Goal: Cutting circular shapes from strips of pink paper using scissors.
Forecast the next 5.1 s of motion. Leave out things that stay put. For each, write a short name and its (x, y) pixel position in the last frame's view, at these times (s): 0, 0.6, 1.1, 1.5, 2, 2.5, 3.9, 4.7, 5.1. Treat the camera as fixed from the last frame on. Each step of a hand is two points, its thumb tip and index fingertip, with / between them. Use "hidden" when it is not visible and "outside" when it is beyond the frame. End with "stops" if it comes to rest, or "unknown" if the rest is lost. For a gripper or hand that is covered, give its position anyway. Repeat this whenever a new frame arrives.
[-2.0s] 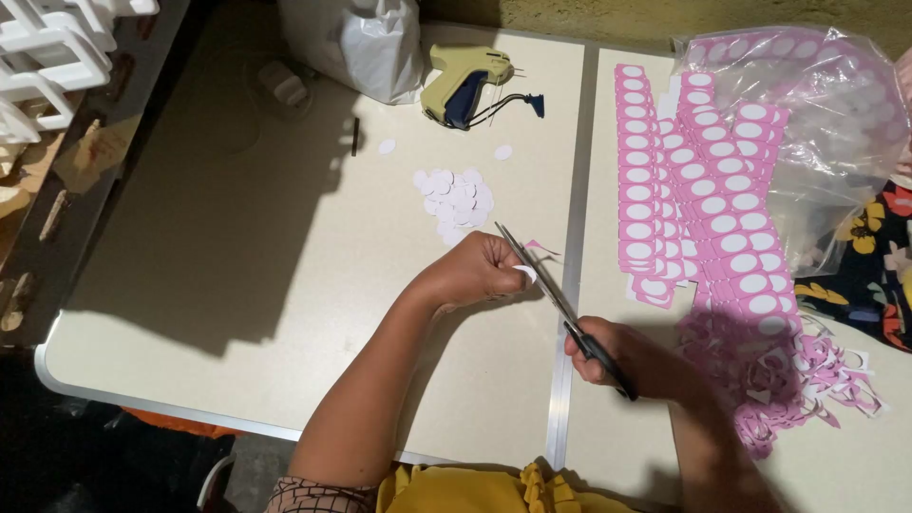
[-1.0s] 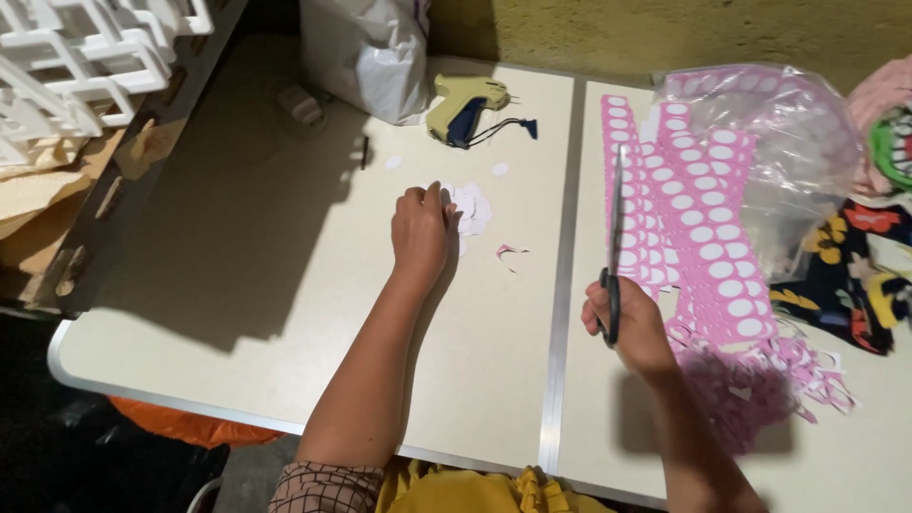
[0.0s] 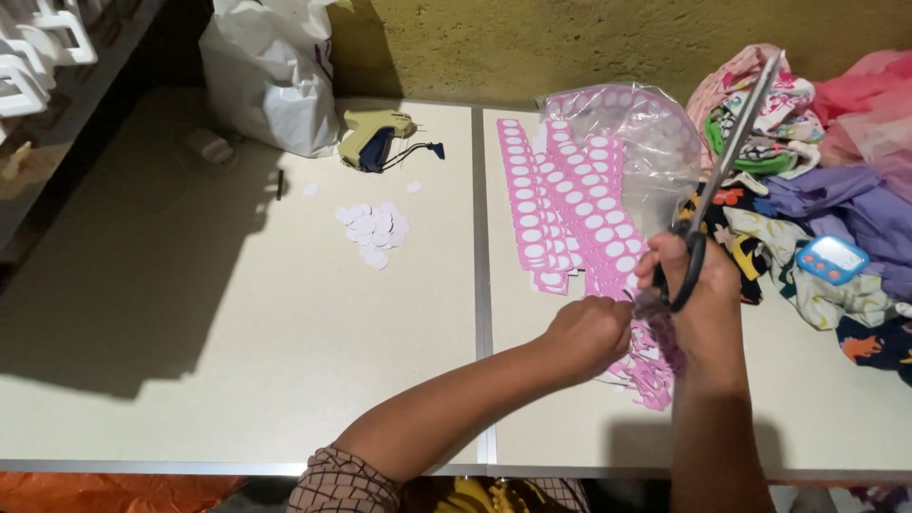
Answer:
black-handled scissors: (705, 200) (586, 234) (594, 234) (626, 228) (616, 228) (469, 294) (469, 286) stops
pink paper strip with white ovals: (523, 191) (523, 191) (508, 201) (557, 170) (495, 193) (347, 245) (364, 257) stops
left hand: (622, 328)/(620, 318) (545, 234)/(512, 227) (518, 217)/(510, 231) (567, 214)/(554, 228) (505, 210)/(506, 207) (400, 223)/(417, 235) (413, 238)/(440, 258) (414, 237)/(444, 254) (413, 236)/(445, 250)
right hand: (668, 234)/(657, 244) (557, 242)/(553, 274) (563, 242)/(555, 276) (589, 239)/(596, 260) (577, 243)/(583, 255) (477, 311)/(452, 335) (478, 314)/(458, 331) (478, 311)/(464, 332) (479, 310)/(466, 334)

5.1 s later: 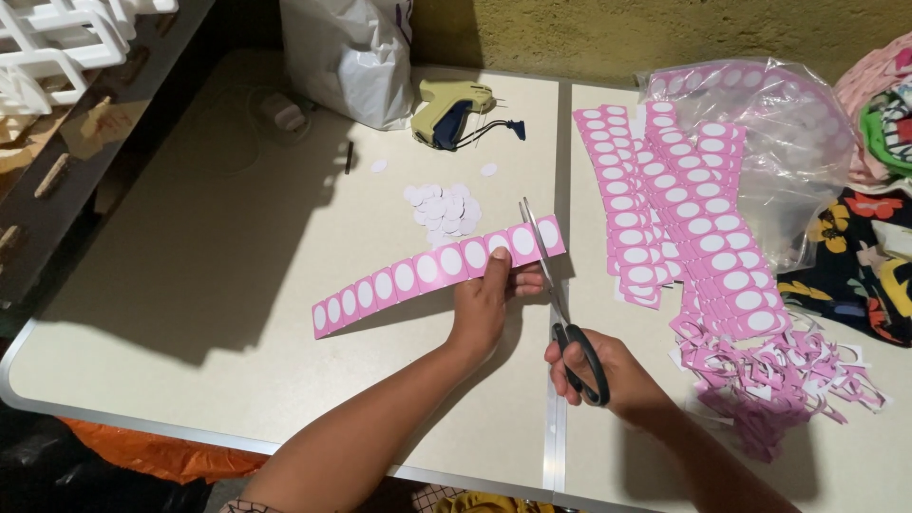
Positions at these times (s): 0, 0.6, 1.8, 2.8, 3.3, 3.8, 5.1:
black-handled scissors: (557, 306) (560, 305) (616, 274) (608, 292) (567, 306) (553, 306) (553, 298)
pink paper strip with white ovals: (439, 265) (437, 267) (374, 287) stops
small pink paper piece with one white oval: hidden hidden (548, 249) (557, 274) (527, 233) (530, 241) (526, 242)
left hand: (500, 249)/(534, 266) (499, 249)/(535, 266) (430, 236)/(470, 249) (552, 271)/(546, 278) (522, 245)/(518, 234) (526, 247)/(528, 253) (529, 250)/(520, 259)
right hand: (573, 344)/(548, 363) (573, 336)/(553, 364) (604, 286)/(582, 312) (598, 304)/(576, 333) (577, 340)/(541, 345) (563, 353)/(530, 345) (574, 347)/(537, 342)

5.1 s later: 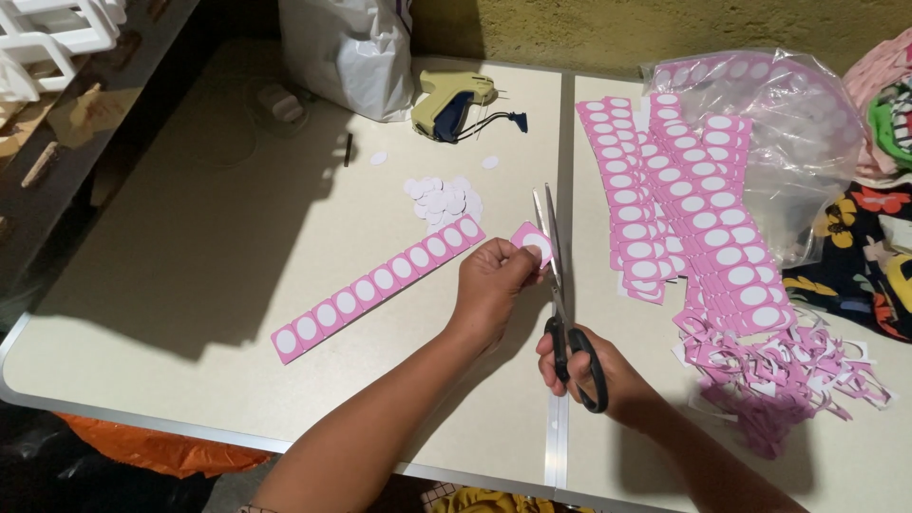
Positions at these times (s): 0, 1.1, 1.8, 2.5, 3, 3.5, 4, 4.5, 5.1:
left hand: (536, 253)/(527, 263) (533, 252)/(521, 261) (532, 254)/(520, 264) (531, 271)/(521, 270) (525, 270)/(516, 269) (521, 269)/(512, 267) (529, 255)/(519, 264) (537, 267)/(526, 274) (535, 265)/(523, 272)

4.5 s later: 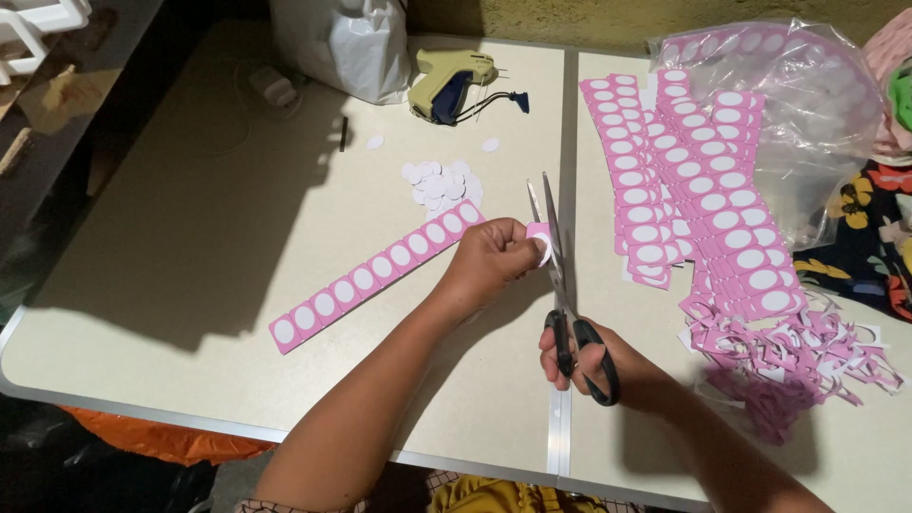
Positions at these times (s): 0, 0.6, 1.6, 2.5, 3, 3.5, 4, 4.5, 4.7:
right hand: (595, 347)/(542, 344) (598, 346)/(548, 344) (589, 345)/(546, 345) (599, 352)/(547, 338) (594, 353)/(547, 338) (598, 352)/(550, 342) (598, 357)/(552, 350) (590, 321)/(545, 334) (593, 331)/(544, 340)

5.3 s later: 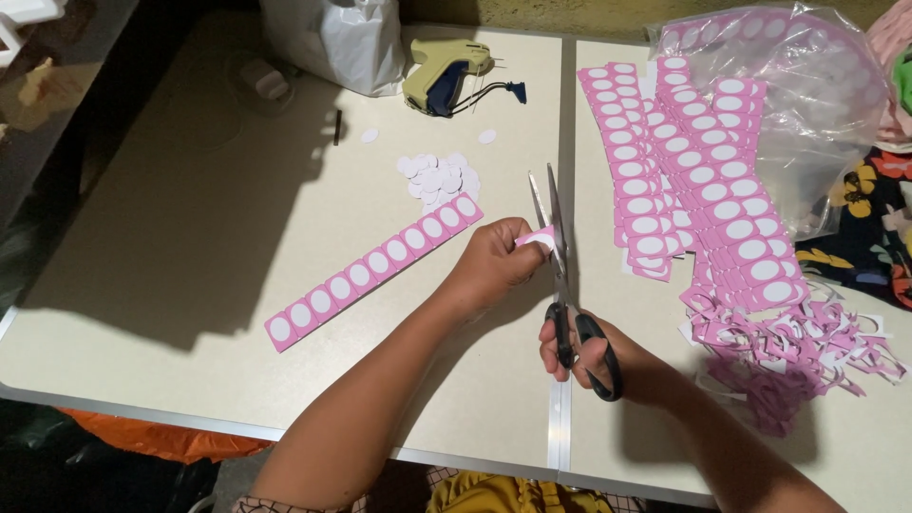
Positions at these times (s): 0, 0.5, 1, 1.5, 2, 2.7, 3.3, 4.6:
left hand: (549, 251)/(530, 261) (541, 254)/(520, 261) (533, 258)/(515, 264) (537, 245)/(520, 256) (543, 248)/(533, 250) (548, 253)/(539, 259) (542, 256)/(530, 260) (537, 232)/(529, 239)
right hand: (598, 339)/(542, 333) (605, 347)/(548, 341) (604, 350)/(552, 349) (603, 345)/(549, 342) (599, 344)/(540, 339) (601, 345)/(538, 336) (603, 348)/(547, 344) (580, 330)/(548, 332)

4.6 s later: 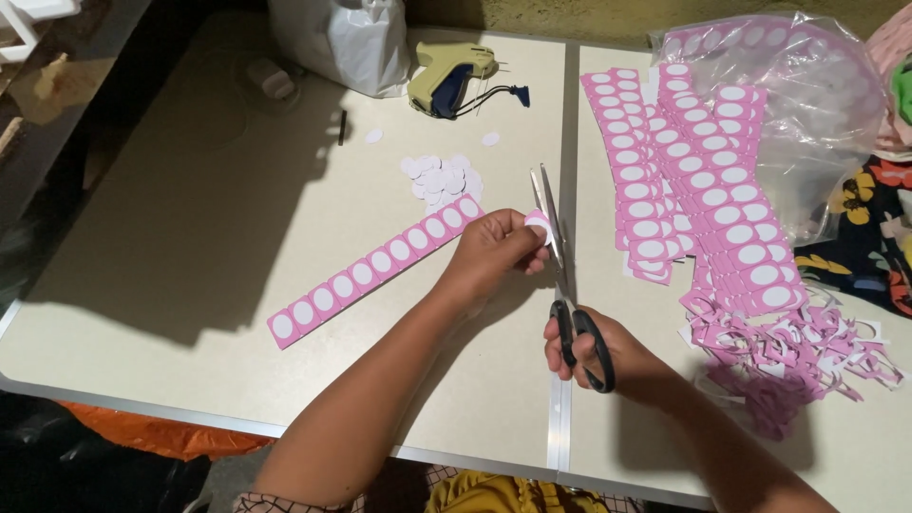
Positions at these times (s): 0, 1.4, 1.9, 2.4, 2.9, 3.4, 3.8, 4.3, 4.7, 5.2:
small pink paper piece with one white oval: (539, 228) (536, 243) (531, 247) (541, 230) (551, 241) (551, 244) (547, 244) (545, 243) (553, 232) (549, 245)
left hand: (542, 233)/(534, 240) (535, 255)/(524, 256) (526, 258)/(517, 259) (540, 241)/(535, 249) (549, 251)/(539, 264) (550, 253)/(538, 264) (549, 252)/(533, 264) (540, 253)/(526, 262) (556, 240)/(552, 248) (550, 258)/(535, 263)
right hand: (584, 332)/(551, 334) (599, 353)/(550, 346) (595, 355)/(553, 352) (587, 335)/(553, 336) (609, 340)/(550, 334) (605, 343)/(548, 337) (606, 347)/(554, 342) (600, 341)/(554, 343) (582, 337)/(558, 324) (608, 340)/(551, 335)

